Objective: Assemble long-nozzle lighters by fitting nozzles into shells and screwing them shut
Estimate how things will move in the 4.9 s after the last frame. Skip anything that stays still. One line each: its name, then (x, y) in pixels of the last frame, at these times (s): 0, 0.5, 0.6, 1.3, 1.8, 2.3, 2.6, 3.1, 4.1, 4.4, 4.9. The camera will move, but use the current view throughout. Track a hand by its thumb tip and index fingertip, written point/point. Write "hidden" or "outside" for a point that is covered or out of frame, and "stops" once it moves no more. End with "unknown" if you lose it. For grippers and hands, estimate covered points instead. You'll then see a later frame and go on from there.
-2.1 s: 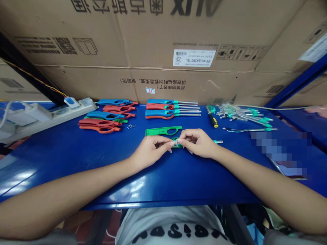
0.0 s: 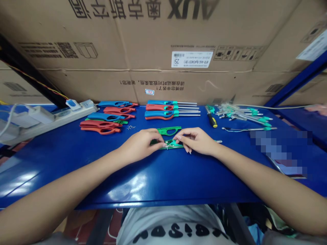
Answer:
left hand: (166, 144)/(165, 146) (165, 148)/(165, 146) (166, 147)/(166, 146) (165, 149)/(167, 146) (165, 148)/(166, 147) (162, 147)/(164, 147) (162, 147)/(164, 147) (168, 150)/(174, 148) (169, 154)/(176, 149) stops
right hand: (175, 138)/(174, 142) (175, 139)/(172, 140) (176, 139)/(172, 140) (177, 147)/(168, 146) (178, 149)/(168, 148) (180, 147)/(179, 146) (180, 146)/(178, 148) (182, 146)/(179, 148) stops

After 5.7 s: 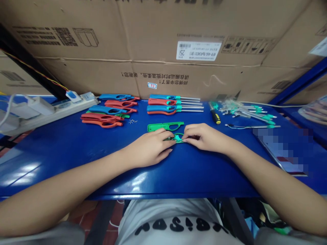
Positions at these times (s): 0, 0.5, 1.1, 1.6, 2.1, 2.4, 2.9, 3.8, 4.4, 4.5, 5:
green lighter shell cover: (166, 127) (166, 127) (166, 127) (166, 127) (165, 127) (174, 127) (174, 126) (173, 138) stops
left hand: (171, 150)/(179, 144) (171, 150)/(178, 145) (172, 150)/(178, 144) (171, 150)/(178, 144) (170, 150)/(177, 144) (169, 148)/(177, 144) (166, 133)/(172, 124) (164, 143)/(165, 138) stops
right hand: (184, 140)/(184, 144) (184, 140)/(184, 144) (185, 140)/(183, 144) (184, 141)/(183, 144) (186, 130)/(176, 129) (189, 130)/(187, 130) (186, 123)/(186, 122) (180, 143)/(177, 135) stops

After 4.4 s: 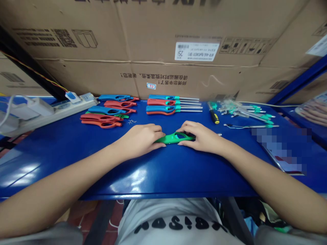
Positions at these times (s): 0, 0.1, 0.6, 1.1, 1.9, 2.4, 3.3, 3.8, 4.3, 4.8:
green lighter shell cover: (172, 138) (172, 138) (171, 139) (171, 139) (167, 125) (164, 127) stops
left hand: (164, 145)/(164, 138) (164, 145)/(164, 138) (164, 145)/(165, 138) (165, 144)/(165, 139) (162, 130)/(159, 127) (160, 131)/(158, 126) (167, 142)/(167, 143) stops
right hand: (179, 144)/(176, 135) (179, 144)/(176, 135) (180, 144)/(177, 136) (179, 143)/(176, 135) (180, 135)/(176, 127) (177, 152)/(166, 141) (182, 154)/(168, 143) (184, 152)/(172, 138) (180, 152)/(167, 139) (180, 152)/(167, 139)

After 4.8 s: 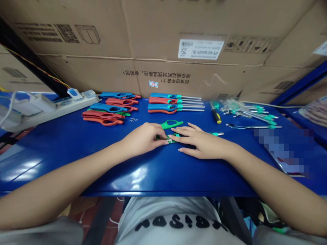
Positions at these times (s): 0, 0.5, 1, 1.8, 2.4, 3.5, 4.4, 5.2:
green lighter body with long nozzle: (172, 140) (172, 140) (172, 139) (172, 139) (172, 138) (173, 141) (177, 132) (174, 139)
green lighter shell cover: (166, 125) (166, 125) (165, 125) (163, 124) (169, 123) (173, 138) (177, 129) (174, 136)
left hand: (168, 143)/(168, 141) (168, 140)/(168, 141) (163, 130)/(162, 130) (155, 129)/(156, 126) (161, 127)/(162, 125) (164, 143)/(167, 137) (169, 136)/(170, 128) (169, 142)/(164, 142)
right hand: (181, 151)/(168, 138) (180, 151)/(168, 138) (183, 138)/(174, 126) (185, 139)/(178, 134) (185, 133)/(179, 117) (181, 143)/(177, 133) (185, 132)/(185, 131) (182, 142)/(178, 133)

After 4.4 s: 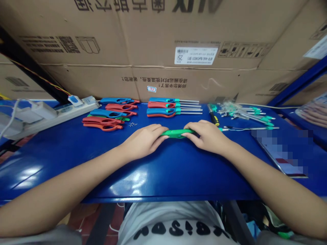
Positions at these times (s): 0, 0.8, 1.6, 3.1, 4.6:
green lighter body with long nozzle: (175, 136) (172, 142) (170, 135) (171, 142) (178, 145)
green lighter shell cover: (175, 133) (172, 140) (170, 132) (171, 140) (179, 142)
black and yellow screwdriver: (214, 117) (214, 117) (214, 117) (214, 117) (183, 117)
left hand: (168, 140)/(168, 132) (168, 146)/(163, 146) (165, 140)/(163, 139) (168, 145)/(164, 147) (170, 152)/(171, 143)
right hand: (183, 136)/(184, 134) (181, 146)/(177, 136) (192, 132)/(189, 131) (186, 142)/(185, 141) (186, 117)/(183, 115)

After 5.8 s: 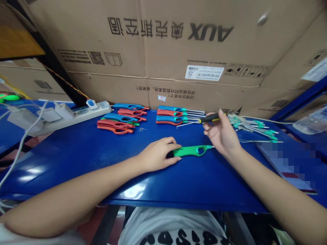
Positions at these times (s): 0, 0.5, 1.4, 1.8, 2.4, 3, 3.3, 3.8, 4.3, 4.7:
black and yellow screwdriver: (205, 119) (200, 129) (200, 129) (204, 130) (200, 136) (197, 133) (198, 132) (201, 130) (200, 131) (197, 133)
small metal screw: (178, 127) (176, 144) (176, 145) (179, 148) hidden hidden hidden hidden hidden hidden
left hand: (181, 159)/(184, 148) (180, 147)/(180, 145) (179, 147)/(179, 147) (179, 152)/(179, 153) (184, 159)/(184, 158) (178, 159)/(186, 149) (178, 158)/(183, 149) stops
right hand: (218, 109)/(209, 116) (208, 116)/(202, 124) (210, 117)/(203, 124) (206, 126)/(206, 114) (193, 149)/(204, 119) (190, 144)/(200, 117) (191, 142)/(201, 115) (195, 137)/(206, 112) (193, 139)/(204, 113) (191, 142)/(198, 116)

